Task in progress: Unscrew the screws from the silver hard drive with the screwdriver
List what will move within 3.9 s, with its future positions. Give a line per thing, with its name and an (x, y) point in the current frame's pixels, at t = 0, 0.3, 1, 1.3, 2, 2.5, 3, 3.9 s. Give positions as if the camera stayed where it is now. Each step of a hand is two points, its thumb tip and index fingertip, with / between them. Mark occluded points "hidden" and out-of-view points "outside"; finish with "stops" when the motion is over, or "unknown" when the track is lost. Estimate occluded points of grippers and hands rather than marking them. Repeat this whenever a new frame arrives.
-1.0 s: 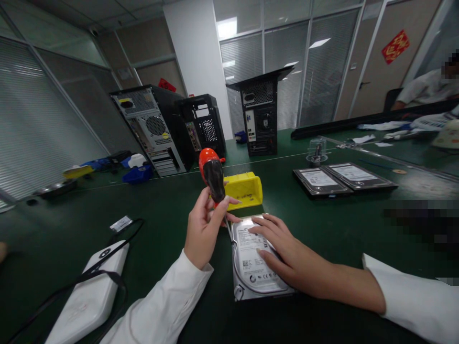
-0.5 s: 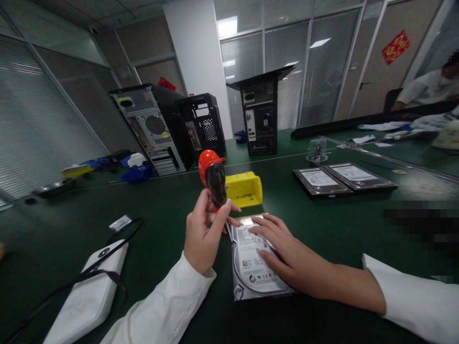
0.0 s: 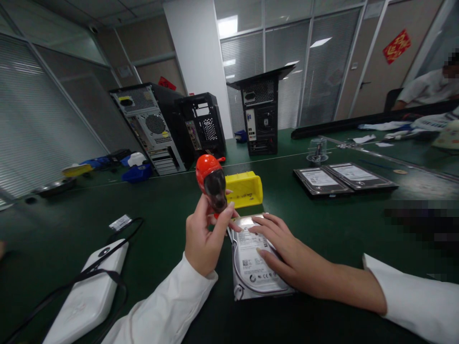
red and black screwdriver: (216, 189) (209, 185) (203, 183) (213, 185) (209, 182) (209, 183) stops
left hand: (231, 206)/(230, 196) (227, 200)/(225, 189) (221, 194)/(220, 185) (229, 201)/(227, 188) (224, 198)/(224, 187) (227, 200)/(225, 194) (234, 204)/(228, 197) (234, 203)/(223, 194)

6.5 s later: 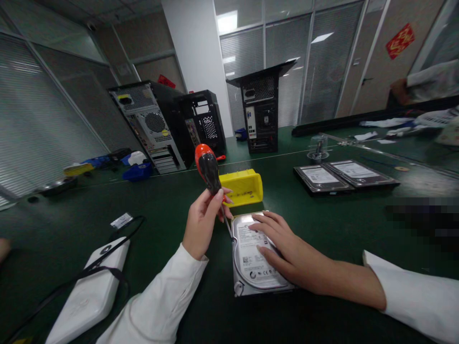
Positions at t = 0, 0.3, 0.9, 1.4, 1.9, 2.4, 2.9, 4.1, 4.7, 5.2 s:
red and black screwdriver: (211, 177) (210, 177) (219, 176) (209, 178) (210, 177) (210, 179) (218, 178) (217, 180) (208, 180) (224, 188)
left hand: (224, 191)/(231, 192) (232, 194)/(227, 195) (231, 194)/(230, 192) (230, 195)/(223, 188) (228, 193)/(225, 191) (233, 196)/(225, 192) (226, 191)/(230, 191) (234, 201)/(229, 194) (226, 194)/(224, 186) (243, 210)/(235, 199)

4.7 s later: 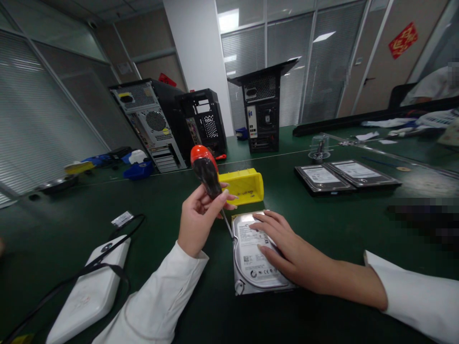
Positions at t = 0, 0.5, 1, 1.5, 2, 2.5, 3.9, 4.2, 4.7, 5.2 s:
red and black screwdriver: (209, 179) (226, 186) (222, 182) (214, 179) (208, 178) (211, 179) (210, 175) (210, 175) (208, 182) (211, 179)
left hand: (228, 193)/(226, 185) (244, 209)/(236, 198) (240, 202)/(231, 193) (230, 194)/(227, 192) (225, 190)/(224, 191) (232, 198)/(228, 193) (221, 189)/(220, 185) (221, 190)/(221, 186) (224, 201)/(215, 200) (221, 200)/(221, 189)
right hand: (262, 251)/(250, 228) (262, 251)/(251, 229) (262, 249)/(251, 229) (262, 249)/(250, 228) (262, 249)/(251, 228) (262, 250)/(251, 230) (261, 250)/(251, 229) (262, 249)/(251, 228) (210, 227)/(213, 214) (212, 226)/(211, 230)

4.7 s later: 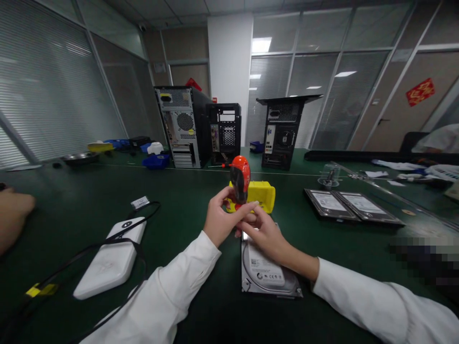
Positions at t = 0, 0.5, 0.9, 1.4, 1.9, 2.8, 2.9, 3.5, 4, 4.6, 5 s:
red and black screwdriver: (241, 185) (244, 183) (242, 182) (247, 181) (240, 181) (253, 191) (247, 188) (250, 185) (247, 184) (245, 184) (243, 183)
left hand: (255, 203)/(246, 200) (252, 202)/(251, 193) (252, 197)/(252, 187) (250, 194)/(254, 185) (251, 200)/(248, 188) (263, 216)/(255, 199) (262, 213)/(253, 198) (258, 204)/(255, 193) (260, 206)/(256, 194) (257, 202)/(255, 199) (254, 200)/(255, 188)
right hand: (237, 223)/(237, 213) (239, 222)/(235, 226) (238, 221)/(233, 226) (239, 221)/(244, 223) (240, 222)/(232, 225) (238, 227)/(235, 229) (238, 228)/(234, 230) (239, 226)/(233, 231) (239, 228)/(234, 235) (238, 225)/(235, 231) (239, 224)/(232, 224)

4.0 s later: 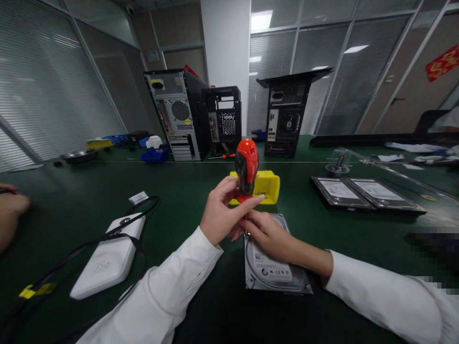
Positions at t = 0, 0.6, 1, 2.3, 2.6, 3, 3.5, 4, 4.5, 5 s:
left hand: (262, 199)/(258, 185) (259, 193)/(257, 190) (256, 191)/(256, 177) (261, 200)/(245, 185) (260, 194)/(252, 188) (263, 202)/(254, 186) (258, 196)/(250, 186) (254, 199)/(250, 186) (253, 236)/(262, 214) (246, 215)/(256, 204)
right hand: (239, 223)/(235, 231) (238, 220)/(235, 227) (239, 218)/(232, 219) (237, 221)/(234, 227) (238, 220)/(234, 226) (238, 220)/(235, 229) (274, 169)/(257, 162) (259, 156)/(227, 156) (258, 163)/(231, 158) (245, 169)/(241, 167)

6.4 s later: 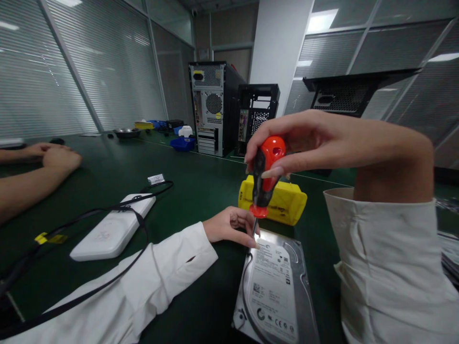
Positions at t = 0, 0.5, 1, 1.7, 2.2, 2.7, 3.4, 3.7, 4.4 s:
red and black screwdriver: (265, 184) (268, 180) (271, 183) (273, 187) (283, 182) (304, 156) (275, 166) (275, 167) (354, 178)
left hand: (254, 250)/(256, 236) (256, 244)/(262, 233) (258, 251)/(259, 238) (257, 256)/(264, 239) (261, 255)/(264, 239) (258, 239)/(266, 221) (252, 208)/(248, 216) (252, 207)/(245, 218) (266, 231)/(263, 222)
right hand: (277, 177)/(248, 166) (260, 171)/(258, 166) (268, 145)/(250, 165) (272, 180)/(252, 174) (292, 188)/(250, 146) (320, 146)/(289, 129) (271, 163)/(261, 150) (271, 163)/(262, 152) (369, 170)/(335, 147)

